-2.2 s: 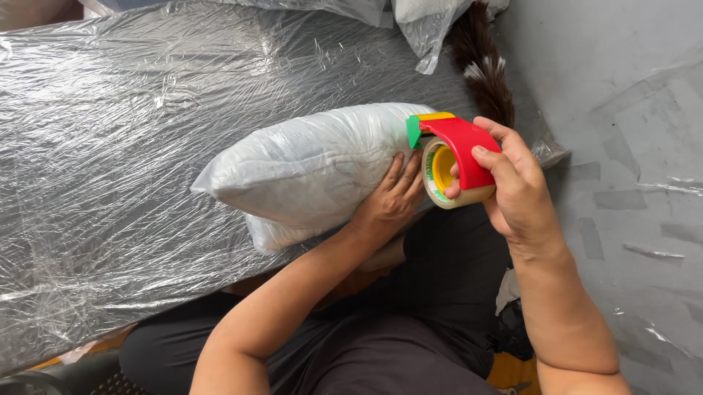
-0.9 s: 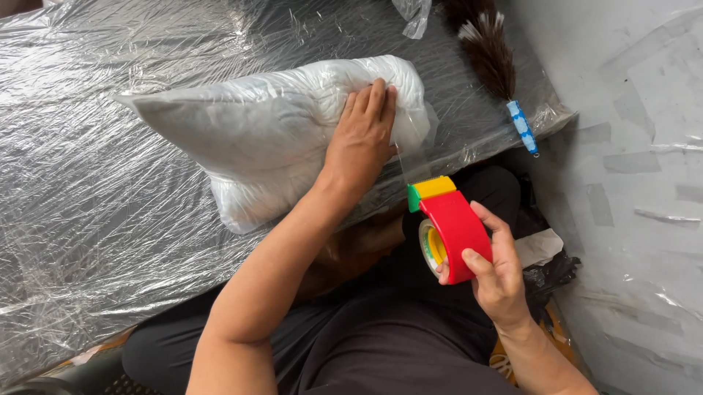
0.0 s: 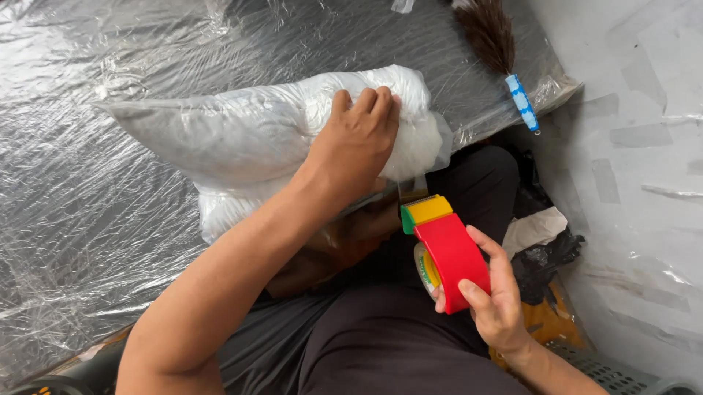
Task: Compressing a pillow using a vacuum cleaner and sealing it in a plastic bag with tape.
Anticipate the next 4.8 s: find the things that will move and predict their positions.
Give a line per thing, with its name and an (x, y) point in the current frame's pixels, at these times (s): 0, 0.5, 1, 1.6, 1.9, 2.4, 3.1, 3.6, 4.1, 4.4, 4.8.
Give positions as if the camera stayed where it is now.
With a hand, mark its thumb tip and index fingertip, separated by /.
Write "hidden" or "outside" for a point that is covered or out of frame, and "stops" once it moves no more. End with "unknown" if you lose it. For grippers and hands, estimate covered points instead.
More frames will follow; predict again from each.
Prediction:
white pillow in plastic bag: (291, 143) (292, 172) (296, 190) (295, 168) (307, 162) (301, 179) (308, 188) (319, 123) (306, 124) (296, 115) (291, 126)
red and yellow tape dispenser: (447, 256) (445, 269) (435, 261) (427, 263) (425, 259) (419, 272) (354, 262) (375, 281) (341, 215) (278, 219) (264, 201)
left hand: (377, 168)/(385, 97) (411, 216)/(405, 133) (405, 190)/(410, 162) (406, 184)/(384, 116) (412, 182)/(389, 111) (328, 199)/(247, 101) (272, 265)/(175, 208) (282, 198)/(232, 160) (273, 203)/(278, 183) (276, 203)/(278, 183) (277, 210)/(265, 187)
right hand: (464, 288)/(468, 232) (460, 294)/(462, 246) (445, 272)/(443, 231) (436, 265)/(431, 234) (438, 262)/(430, 230) (434, 269)/(413, 238) (359, 232)/(347, 230) (390, 268)/(357, 238) (374, 247)/(360, 158) (297, 250)/(282, 161) (264, 213)/(262, 145)

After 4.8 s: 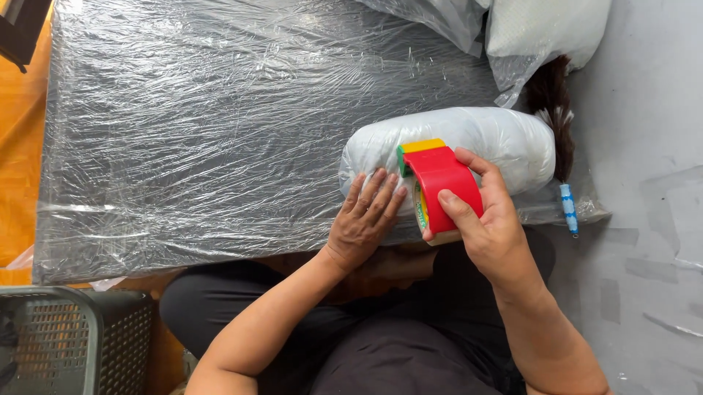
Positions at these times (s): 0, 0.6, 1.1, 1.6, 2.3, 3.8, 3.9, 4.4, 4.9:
white pillow in plastic bag: (448, 151) (448, 156) (450, 156) (456, 150) (460, 157) (475, 181) (478, 183) (492, 183) (489, 189)
red and yellow tape dispenser: (442, 191) (435, 203) (448, 234) (462, 281) (440, 295) (452, 311) (503, 309) (590, 169) (590, 167)
left hand: (395, 210)/(407, 186) (386, 205)/(397, 176) (385, 195)/(396, 165) (397, 190)/(394, 144) (403, 208)/(390, 155) (424, 236)/(388, 158) (425, 234)/(390, 156) (428, 240)/(412, 155) (411, 247)/(404, 159)
right hand: (447, 198)/(455, 153) (434, 215)/(449, 167) (450, 254)/(466, 200) (463, 313)/(481, 256) (448, 328)/(450, 276) (461, 328)/(450, 283) (522, 339)/(515, 279) (578, 195)/(610, 167) (580, 181)/(606, 162)

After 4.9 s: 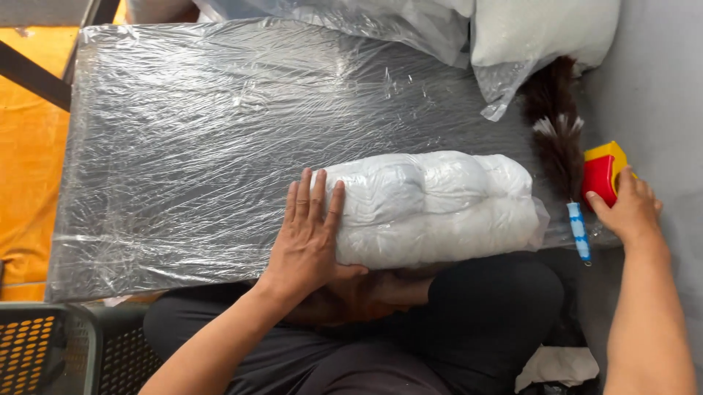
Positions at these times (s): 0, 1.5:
white pillow in plastic bag: (428, 211) (408, 214)
red and yellow tape dispenser: (605, 176) (579, 200)
left hand: (364, 272)/(339, 182) (348, 272)/(344, 211)
right hand: (596, 193)/(628, 168) (356, 189)/(354, 147)

